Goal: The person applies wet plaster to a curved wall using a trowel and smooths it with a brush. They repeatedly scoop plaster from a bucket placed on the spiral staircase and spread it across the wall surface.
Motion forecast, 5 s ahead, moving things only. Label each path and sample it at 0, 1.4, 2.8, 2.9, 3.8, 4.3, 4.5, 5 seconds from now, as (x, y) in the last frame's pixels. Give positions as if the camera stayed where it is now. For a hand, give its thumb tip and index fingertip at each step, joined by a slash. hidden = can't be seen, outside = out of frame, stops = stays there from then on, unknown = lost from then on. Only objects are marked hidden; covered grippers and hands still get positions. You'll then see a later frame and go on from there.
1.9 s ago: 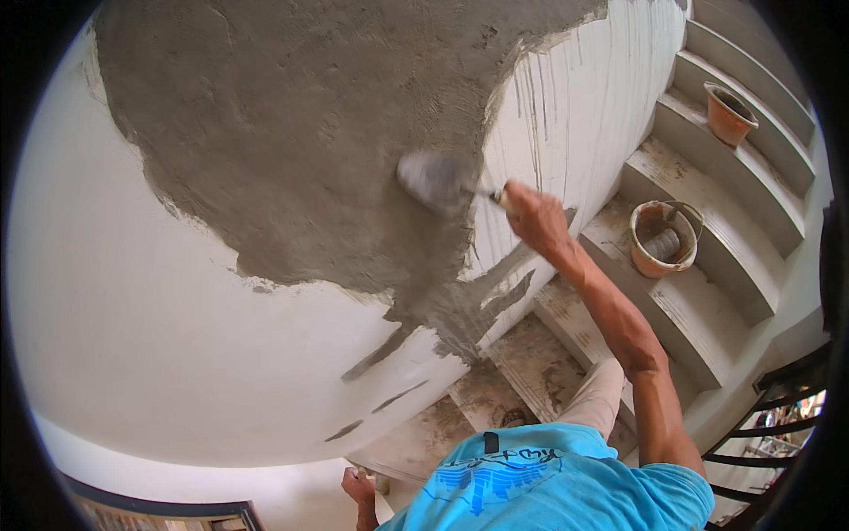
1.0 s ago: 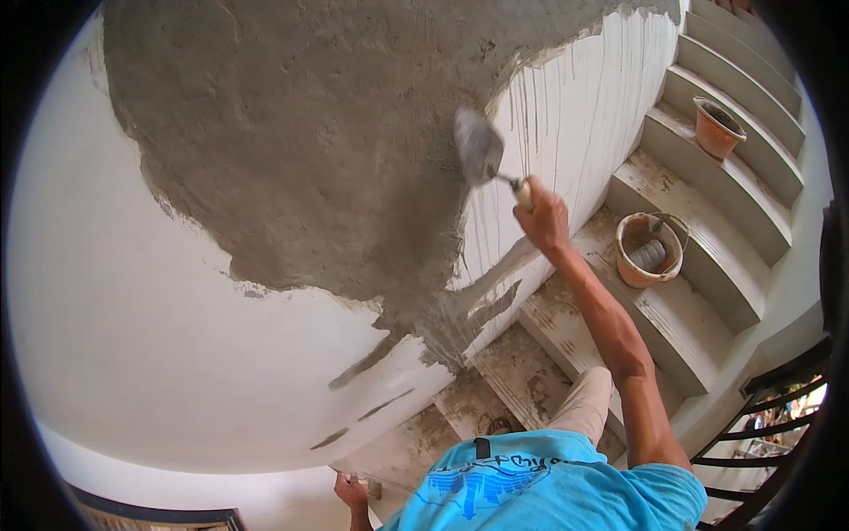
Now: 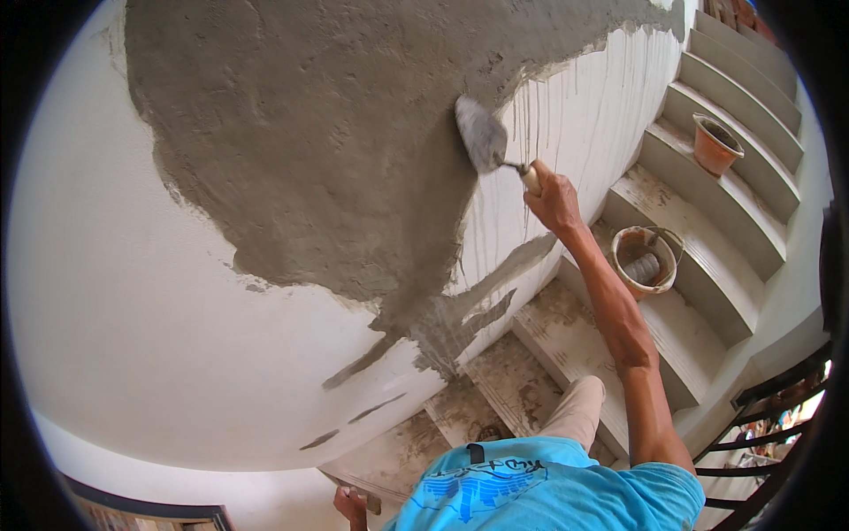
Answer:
metal trowel with wooden handle: (487, 143) (502, 92) (459, 230) (471, 231) (490, 173) (487, 181) (493, 139) (501, 132)
right hand: (532, 191)/(535, 179) (547, 145)/(548, 135) (518, 260)/(517, 249) (515, 273)/(518, 261) (516, 234)/(525, 224) (525, 232)/(531, 221) (529, 195)/(535, 184) (533, 191)/(539, 180)

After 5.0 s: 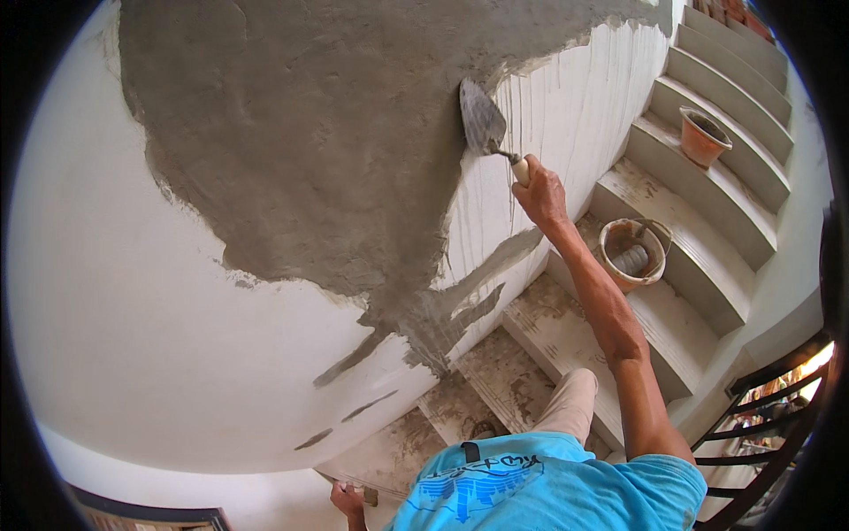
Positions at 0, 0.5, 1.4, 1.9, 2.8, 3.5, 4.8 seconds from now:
metal trowel with wooden handle: (487, 127) (500, 107) (488, 246) (517, 331) (544, 355) (616, 307) (611, 349)
paintbrush with wooden handle: (366, 495) (368, 495) (357, 456) (434, 349) (508, 332) (522, 307) (628, 235)
left hand: (350, 483)/(347, 489) (352, 486)/(350, 491) (346, 448)/(347, 460) (392, 370)/(400, 364) (502, 334)/(502, 330) (497, 315)/(501, 319) (609, 235)/(605, 231)
right hand: (520, 185)/(526, 173) (533, 161)/(539, 152) (514, 304)/(511, 300) (546, 363)/(530, 381) (567, 385)/(549, 401) (617, 346)/(600, 347) (590, 379)/(589, 375)

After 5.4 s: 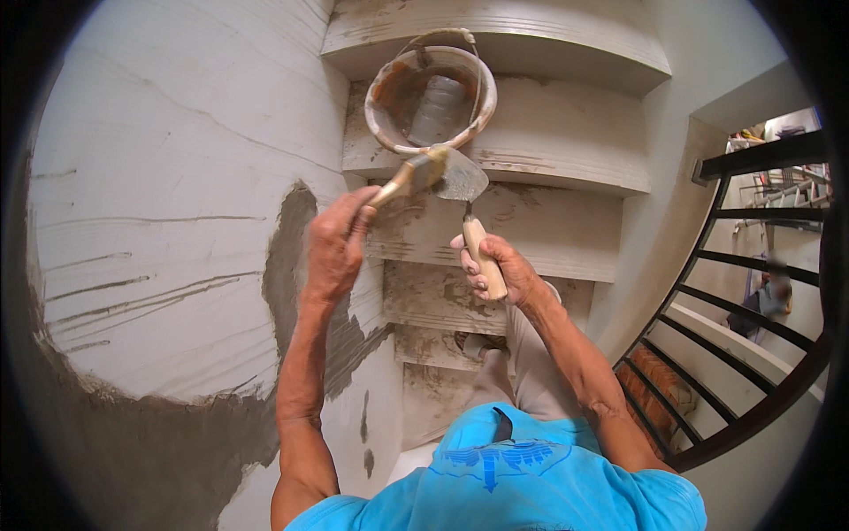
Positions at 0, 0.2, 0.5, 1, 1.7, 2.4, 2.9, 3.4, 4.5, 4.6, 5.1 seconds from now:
metal trowel with wooden handle: (463, 186) (444, 175) (448, 139) (470, 116) (448, 146) (452, 141) (477, 172) (475, 152) (437, 133) (437, 134) (463, 144)
paintbrush with wooden handle: (403, 178) (406, 156) (398, 114) (436, 135) (418, 108) (428, 110) (410, 109) (397, 104) (413, 103) (406, 105) (407, 109)
left hand: (369, 204)/(373, 186) (373, 187)/(382, 166) (358, 142)/(370, 124) (383, 171)/(403, 144) (379, 133)/(402, 116) (380, 140)/(402, 121) (401, 121)/(399, 120) (381, 106)/(380, 105) (379, 114)/(390, 106) (378, 114)/(386, 109) (393, 115)/(393, 109)
right hand: (484, 240)/(458, 245) (463, 224)/(447, 232) (468, 206)/(452, 205) (477, 188)/(467, 182) (473, 218)/(463, 202) (473, 213)/(462, 198) (492, 249)/(481, 227) (500, 223)/(484, 206) (464, 187)/(452, 182) (470, 194)/(459, 185) (525, 204)/(510, 158)

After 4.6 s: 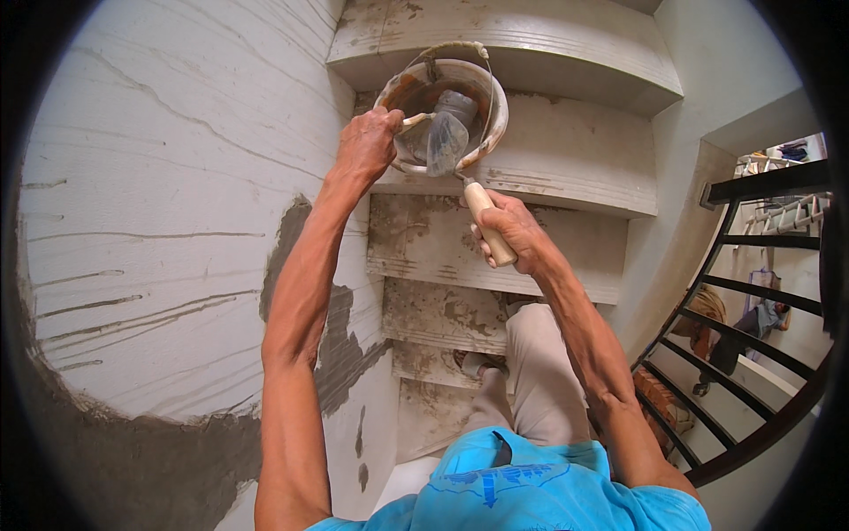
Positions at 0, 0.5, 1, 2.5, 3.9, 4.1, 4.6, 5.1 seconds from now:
metal trowel with wooden handle: (447, 153) (475, 165) (491, 175) (465, 144) (457, 143) (450, 153) (451, 150) (456, 161)
paintbrush with wooden handle: (415, 119) (415, 124) (418, 121) (410, 107) (430, 130) (419, 122) (450, 140) (410, 128)
left hand: (386, 128)/(394, 123) (400, 129)/(401, 123) (409, 113)/(403, 116) (387, 134)/(393, 122) (398, 162)/(409, 151) (391, 145)/(397, 139) (417, 162)/(429, 152) (395, 135)/(394, 128)
right hand: (480, 218)/(468, 206) (535, 230)/(522, 182) (547, 244)/(536, 199) (518, 168)/(515, 164) (499, 173)/(498, 164) (498, 184)/(497, 174) (497, 180)/(496, 168) (517, 217)/(511, 187)

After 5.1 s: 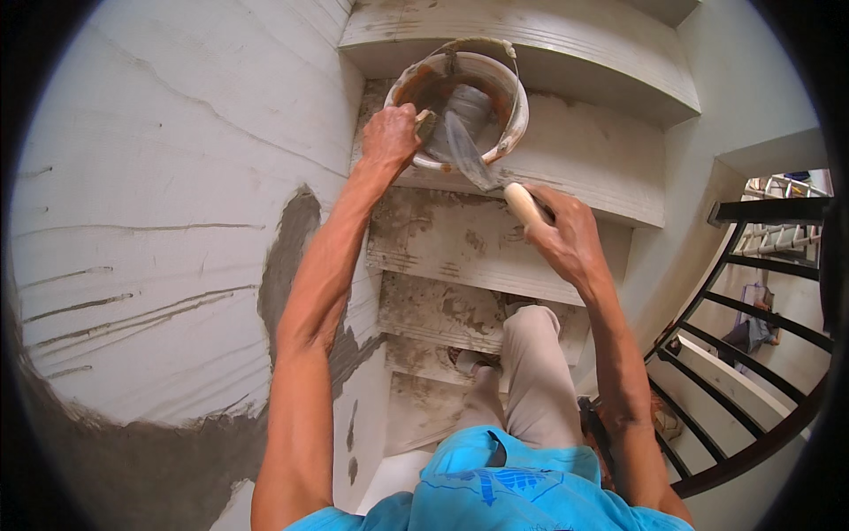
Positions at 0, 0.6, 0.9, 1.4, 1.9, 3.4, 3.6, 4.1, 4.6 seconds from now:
metal trowel with wooden handle: (474, 162) (507, 221) (506, 221) (518, 227) (445, 284) (170, 380) (103, 363) (154, 369) (180, 382)
paintbrush with wooden handle: (423, 122) (430, 99) (415, 87) (378, 160) (382, 372) (323, 493) (379, 490) (393, 497) (264, 515)
left hand: (407, 129)/(406, 122) (425, 114)/(422, 113) (417, 117)/(413, 112) (368, 193)/(362, 184) (378, 410)/(387, 401) (329, 512)/(329, 510) (378, 498)/(377, 498) (391, 503)/(394, 502) outside
right hand: (534, 225)/(528, 193) (554, 290)/(545, 250) (550, 295)/(543, 254) (526, 313)/(519, 287) (464, 353)/(459, 334) (270, 403)/(217, 390) (203, 365)/(139, 369) (236, 363)/(180, 371) (263, 371)/(210, 382)

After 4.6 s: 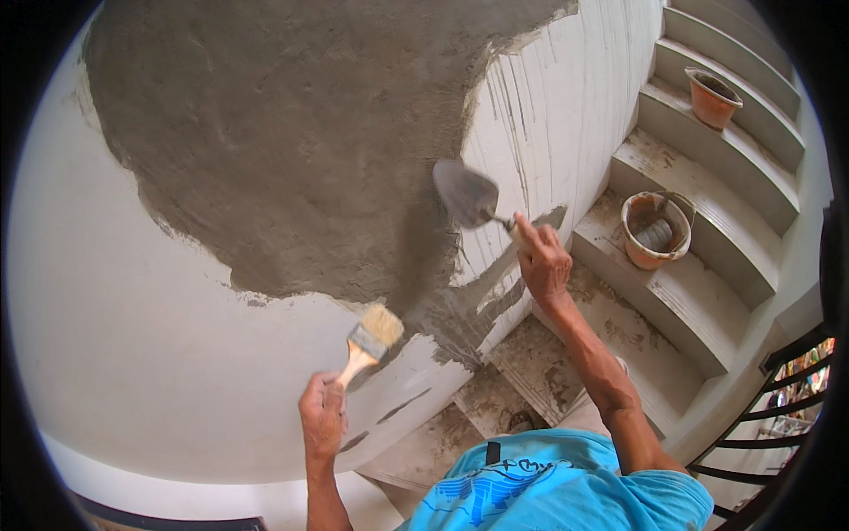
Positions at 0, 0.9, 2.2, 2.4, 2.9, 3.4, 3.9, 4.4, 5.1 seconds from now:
metal trowel with wooden handle: (472, 199) (497, 243) (489, 145) (497, 108) (494, 108) (492, 99) (489, 94) (493, 84) (441, 152)
paintbrush with wooden handle: (366, 345) (470, 71) (382, 436) (386, 431) (390, 432) (395, 431) (399, 429) stops
left hand: (339, 382)/(343, 379) (452, 104)/(451, 98) (368, 452)/(367, 451) (371, 447)/(370, 447) (376, 448)/(374, 446) (381, 448)/(379, 446) (385, 444)/(383, 443) (386, 445)/(385, 444) (390, 447)/(390, 446)
right hand: (528, 246)/(518, 212) (532, 299)/(534, 261) (538, 206)/(530, 163) (539, 183)/(534, 139) (532, 183)/(533, 138) (528, 177)/(530, 128) (528, 172)/(528, 125) (534, 164)/(531, 116) (512, 202)/(495, 161)

